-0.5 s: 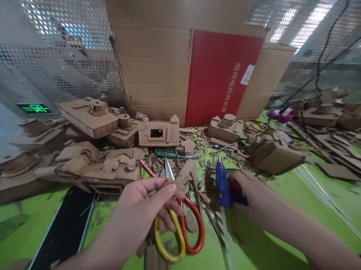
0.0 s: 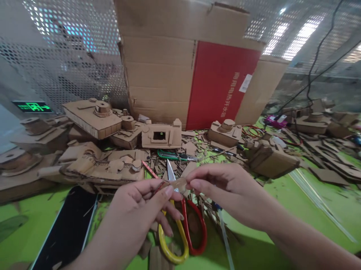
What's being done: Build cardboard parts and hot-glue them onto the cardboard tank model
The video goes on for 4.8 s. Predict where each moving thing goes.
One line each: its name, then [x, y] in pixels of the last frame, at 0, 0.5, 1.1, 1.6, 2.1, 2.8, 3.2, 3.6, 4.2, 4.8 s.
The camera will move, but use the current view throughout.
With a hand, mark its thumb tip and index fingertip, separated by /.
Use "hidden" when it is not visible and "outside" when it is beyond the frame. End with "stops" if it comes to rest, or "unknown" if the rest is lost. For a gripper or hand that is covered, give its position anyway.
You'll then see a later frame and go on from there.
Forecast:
small cardboard strip piece: [177, 184] [175, 184] [180, 195] [180, 203] [181, 191] [180, 193] [184, 193] [185, 195] [184, 192] [182, 192]
left hand: [182, 188]/[180, 199] [182, 190]/[188, 197] [185, 210]/[180, 240] [189, 208]/[181, 186] [185, 199]/[174, 192] [182, 197]/[180, 195] [187, 203]/[186, 201] [188, 203]/[193, 202] [190, 200]/[190, 199] [188, 187]/[185, 197]
right hand: [188, 183]/[184, 189] [196, 172]/[194, 176] [190, 191]/[186, 198] [188, 195]/[187, 204] [191, 190]/[188, 194] [188, 197]/[184, 197] [189, 194]/[187, 194] [188, 198]/[187, 196] [185, 198]/[189, 189] [188, 200]/[186, 196]

